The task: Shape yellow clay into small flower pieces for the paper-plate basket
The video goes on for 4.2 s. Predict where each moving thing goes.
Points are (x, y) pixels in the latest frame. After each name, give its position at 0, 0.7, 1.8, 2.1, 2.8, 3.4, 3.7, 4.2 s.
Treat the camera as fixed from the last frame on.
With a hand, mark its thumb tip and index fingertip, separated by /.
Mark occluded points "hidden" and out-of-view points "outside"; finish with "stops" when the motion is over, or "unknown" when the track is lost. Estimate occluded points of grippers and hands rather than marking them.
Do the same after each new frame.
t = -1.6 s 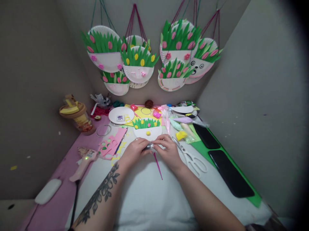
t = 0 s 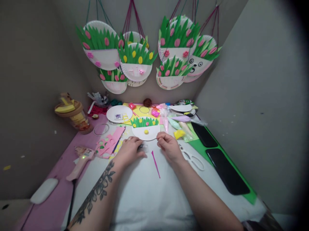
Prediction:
small yellow clay piece: (146, 132) (146, 132) (162, 121) (161, 121) (152, 137) (151, 140) stops
left hand: (146, 152)/(145, 143) (152, 144)/(151, 147) (141, 138)/(140, 135) (137, 136)/(138, 135) (147, 139)/(148, 141) (147, 139)/(147, 144) stops
right hand: (158, 138)/(157, 139) (153, 145)/(149, 143) (162, 123)/(160, 121) (162, 121)/(160, 119) (152, 140)/(151, 133) (151, 143)/(151, 136) stops

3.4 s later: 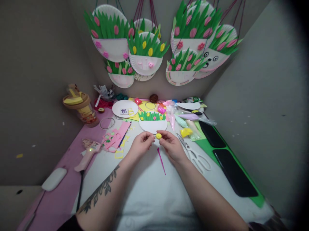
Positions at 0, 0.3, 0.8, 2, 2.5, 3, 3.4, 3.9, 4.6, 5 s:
left hand: (155, 136)/(154, 140) (154, 135)/(153, 141) (156, 136)/(154, 142) (157, 136)/(156, 145) (158, 137)/(159, 143) (157, 137)/(158, 144) (157, 136)/(157, 145) (159, 138)/(161, 138) (160, 140)/(158, 137) (161, 140)/(158, 137)
right hand: (158, 139)/(158, 132) (158, 140)/(157, 133) (157, 140)/(156, 133) (159, 141)/(158, 134) (160, 141)/(158, 135) (160, 141)/(158, 135) (161, 141)/(158, 134) (163, 140)/(161, 136) (164, 140)/(163, 139) (164, 140)/(163, 141)

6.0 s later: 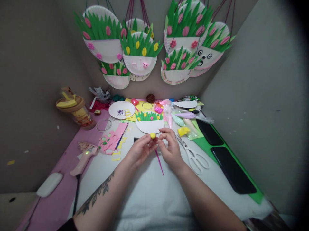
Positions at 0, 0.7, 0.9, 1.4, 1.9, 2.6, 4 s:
small yellow clay piece: (153, 135) (148, 133) (147, 133) (146, 132) (146, 132) (155, 138) (151, 135)
left hand: (152, 136)/(155, 136) (147, 133)/(150, 134) (147, 134)/(150, 134) (145, 133)/(148, 133) (146, 132)/(149, 133) (157, 140)/(156, 139) (150, 136)/(154, 136)
right hand: (160, 140)/(159, 142) (154, 142)/(150, 142) (153, 144)/(148, 144) (155, 141)/(151, 141) (156, 144)/(149, 143) (161, 139)/(159, 139) (160, 142)/(157, 145)

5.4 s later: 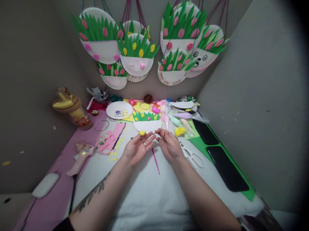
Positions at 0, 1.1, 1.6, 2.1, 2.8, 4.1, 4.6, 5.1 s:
small yellow clay piece: (142, 133) (142, 131) (146, 135) (148, 136) (139, 131) (152, 141) (153, 141) (148, 140)
left hand: (143, 134)/(145, 134) (142, 132)/(143, 128) (147, 134)/(148, 134) (148, 135)/(150, 136) (138, 130)/(142, 130) (152, 140)/(157, 141) (151, 140)/(152, 139) (149, 138)/(150, 140)
right hand: (165, 131)/(163, 136) (154, 140)/(151, 142) (157, 137)/(154, 138) (156, 137)/(151, 137) (158, 136)/(157, 140) (154, 142)/(151, 139) (154, 142)/(150, 139) (151, 144)/(145, 137)

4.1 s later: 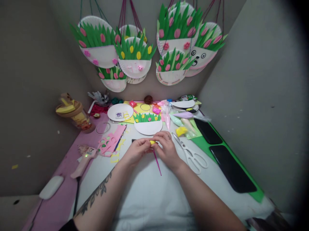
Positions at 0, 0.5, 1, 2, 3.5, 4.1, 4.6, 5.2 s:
small yellow clay piece: (152, 142) (152, 143) (148, 141) (150, 142) (151, 141) (148, 136) (151, 141) (149, 140)
left hand: (152, 141)/(157, 142) (151, 141)/(152, 140) (148, 139)/(150, 141) (152, 143)/(151, 146) (153, 143)/(154, 142) (149, 139)/(153, 137) (150, 140)/(153, 143) (147, 137)/(151, 140)
right hand: (154, 143)/(151, 140) (154, 143)/(150, 140) (151, 146)/(145, 138) (152, 145)/(147, 138) (153, 143)/(153, 143) (153, 144)/(146, 140) (154, 143)/(150, 142) (155, 143)/(150, 140)

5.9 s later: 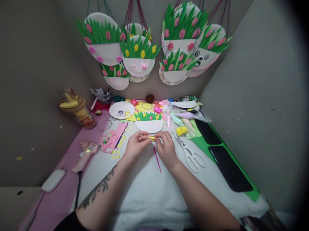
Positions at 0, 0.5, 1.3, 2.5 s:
left hand: (152, 139)/(147, 134) (152, 138)/(148, 135) (150, 137)/(147, 134) (120, 132)/(136, 121)
right hand: (157, 138)/(154, 138) (160, 137)/(158, 136) (154, 141)/(151, 139) (115, 160)/(121, 127)

